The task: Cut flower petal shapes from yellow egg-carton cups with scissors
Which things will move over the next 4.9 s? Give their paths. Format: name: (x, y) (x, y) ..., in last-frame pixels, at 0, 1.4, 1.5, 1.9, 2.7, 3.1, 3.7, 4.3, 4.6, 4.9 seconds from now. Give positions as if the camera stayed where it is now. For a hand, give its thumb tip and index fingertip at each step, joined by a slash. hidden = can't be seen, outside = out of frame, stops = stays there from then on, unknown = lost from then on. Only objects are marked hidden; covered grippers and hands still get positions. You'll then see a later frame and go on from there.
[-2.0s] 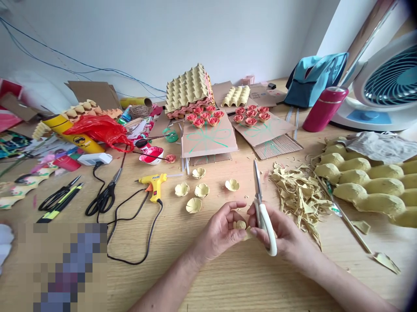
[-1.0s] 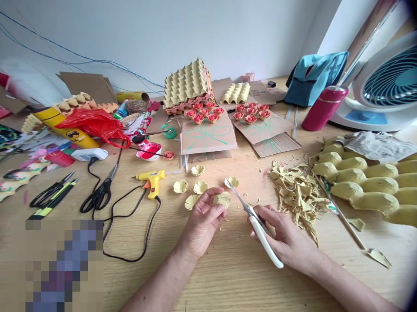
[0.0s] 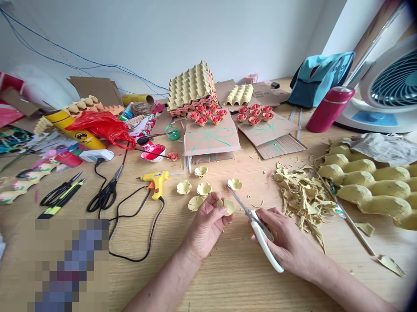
white-handled scissors: (253, 219) (251, 223) (251, 223) (251, 223) (252, 225) (254, 224) (265, 199) (272, 199) (271, 205) (253, 219)
yellow egg-carton cup: (225, 207) (229, 212) (229, 212) (230, 211) (230, 213) (231, 212) (242, 223) (246, 218) (241, 210) (225, 199)
left hand: (229, 208)/(220, 199) (234, 212)/(223, 210) (234, 213)/(224, 210) (234, 213)/(224, 210) (234, 215)/(225, 210) (232, 214)/(226, 203) (249, 227)/(245, 205) (257, 232)/(249, 206) (245, 218)/(238, 200) (226, 205)/(220, 192)
right hand: (250, 232)/(260, 239) (249, 238)/(256, 237) (249, 239)/(257, 237) (248, 239)/(257, 236) (249, 243)/(262, 243) (249, 236)/(262, 246) (256, 226)/(254, 217) (254, 225)/(257, 213) (254, 226)/(258, 221) (249, 233)/(261, 237)

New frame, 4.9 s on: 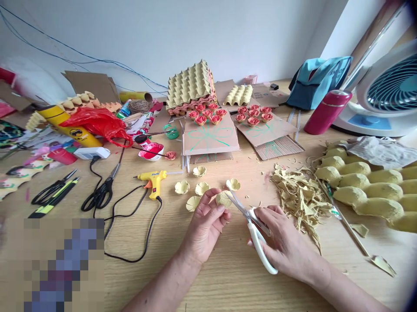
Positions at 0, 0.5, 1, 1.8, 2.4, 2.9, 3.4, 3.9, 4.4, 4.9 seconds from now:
yellow egg-carton cup: (224, 199) (226, 204) (230, 206) (230, 207) (229, 205) (229, 207) (227, 203) stops
left hand: (225, 206)/(218, 192) (234, 213)/(221, 201) (239, 216)/(224, 205) (237, 216)/(224, 206) (236, 213)/(224, 205) (236, 216)/(225, 206) (232, 213)/(220, 200) (232, 214)/(222, 202) (232, 214)/(222, 201) (226, 211)/(219, 195)
right hand: (247, 234)/(259, 237) (245, 234)/(255, 236) (245, 240)/(253, 235) (248, 240)/(258, 238) (249, 238)/(257, 233) (249, 242)/(261, 243) (249, 243)/(264, 246) (249, 243)/(259, 243) (250, 246)/(264, 249) (252, 235)/(265, 245)

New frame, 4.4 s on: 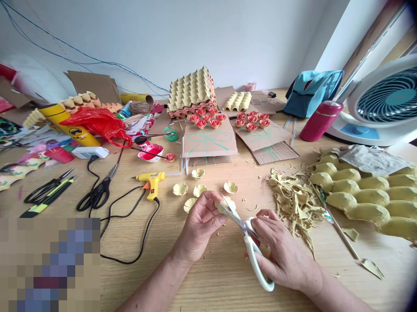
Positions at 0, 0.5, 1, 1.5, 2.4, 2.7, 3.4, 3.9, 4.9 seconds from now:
white-handled scissors: (247, 230) (248, 226) (265, 204) (268, 213) (262, 227) (246, 248) (239, 250) (241, 224) (243, 223)
yellow egg-carton cup: (225, 206) (224, 204) (242, 221) (244, 225) (183, 217) (176, 213) (171, 213) stops
left hand: (229, 215)/(220, 203) (224, 212)/(217, 197) (246, 232)/(241, 212) (239, 222)/(242, 210) (177, 222)/(179, 222) (173, 222)/(177, 227) (167, 218)/(169, 220) (163, 216)/(166, 217) (172, 215)/(172, 218)
right hand: (246, 248)/(260, 251) (248, 237)/(261, 247) (249, 231)/(254, 221) (251, 232)/(252, 222) (262, 239)/(257, 250) (252, 263)/(266, 272) (245, 258)/(258, 266) (242, 235)/(252, 241) (242, 235)/(252, 243)

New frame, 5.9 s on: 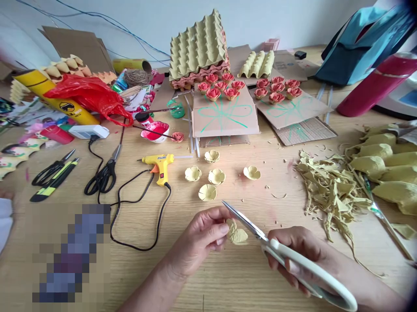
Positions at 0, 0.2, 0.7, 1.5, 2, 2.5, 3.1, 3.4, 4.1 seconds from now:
white-handled scissors: (272, 247) (274, 226) (259, 232) (259, 236) (260, 238) (269, 225) stops
yellow egg-carton cup: (237, 232) (236, 223) (231, 220) (233, 223) (232, 225) (238, 225) (191, 199) (190, 206) (190, 206)
yellow egg-carton cup: (207, 192) (207, 192) (207, 192) (207, 192) (207, 192) (207, 192) (207, 192) (207, 192) (226, 212)
left hand: (233, 225)/(240, 218) (235, 221)/(236, 220) (237, 219)/(233, 223) (242, 226)/(238, 233) (238, 228)/(237, 235) (233, 224)/(230, 228) (191, 201)/(192, 205) (199, 204)/(196, 197) (225, 216)/(223, 212)
right hand: (275, 262)/(276, 270) (271, 244)/(278, 252) (264, 248)/(268, 240) (264, 253)/(271, 246) (265, 253)/(271, 247) (270, 237)/(273, 236) (273, 235)/(275, 230) (273, 236)/(279, 235) (273, 236)/(282, 245)

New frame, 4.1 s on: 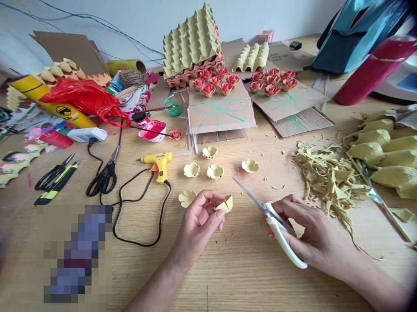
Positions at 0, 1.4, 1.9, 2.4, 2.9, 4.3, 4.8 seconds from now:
white-handled scissors: (270, 214) (258, 216) (261, 214) (262, 219) (260, 223) (248, 219) (254, 225)
yellow egg-carton cup: (225, 205) (244, 207) (253, 206) (249, 210) (243, 213) (241, 212) (245, 216)
left hand: (224, 208)/(222, 204) (246, 212)/(237, 210) (250, 210)/(245, 208) (251, 214)/(246, 215) (249, 216)/(244, 220) (241, 219)/(234, 211) (243, 219)/(235, 216)
right hand: (272, 225)/(281, 233) (263, 227)/(268, 220) (265, 229)/(272, 224) (266, 235)/(280, 237) (266, 240)/(281, 242) (256, 238)/(265, 234) (260, 239)/(272, 242)

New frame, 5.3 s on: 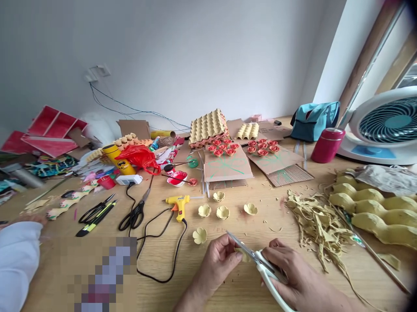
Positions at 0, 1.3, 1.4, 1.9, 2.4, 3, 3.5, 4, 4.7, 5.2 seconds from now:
white-handled scissors: (259, 262) (268, 251) (268, 249) (273, 250) (274, 231) (264, 244) (269, 247) (272, 240) (273, 239) (265, 250)
yellow egg-carton cup: (240, 253) (251, 265) (251, 265) (253, 267) (249, 257) (255, 269) (257, 275) (259, 265) (251, 258) (241, 248)
left hand: (246, 253)/(243, 251) (254, 266)/(253, 264) (255, 267)/(254, 265) (257, 269)/(253, 268) (251, 257)/(248, 251) (255, 268)/(253, 254) (256, 269)/(256, 261) (263, 271)/(258, 254) (263, 272)/(255, 245) (248, 255)/(241, 231)
right hand: (259, 276)/(272, 282) (274, 264)/(269, 282) (275, 265)/(269, 282) (281, 264)/(272, 281) (266, 256)/(262, 242) (259, 264)/(261, 261) (258, 268)/(260, 264) (262, 259)/(261, 252) (259, 257)/(262, 249) (260, 271)/(266, 268)

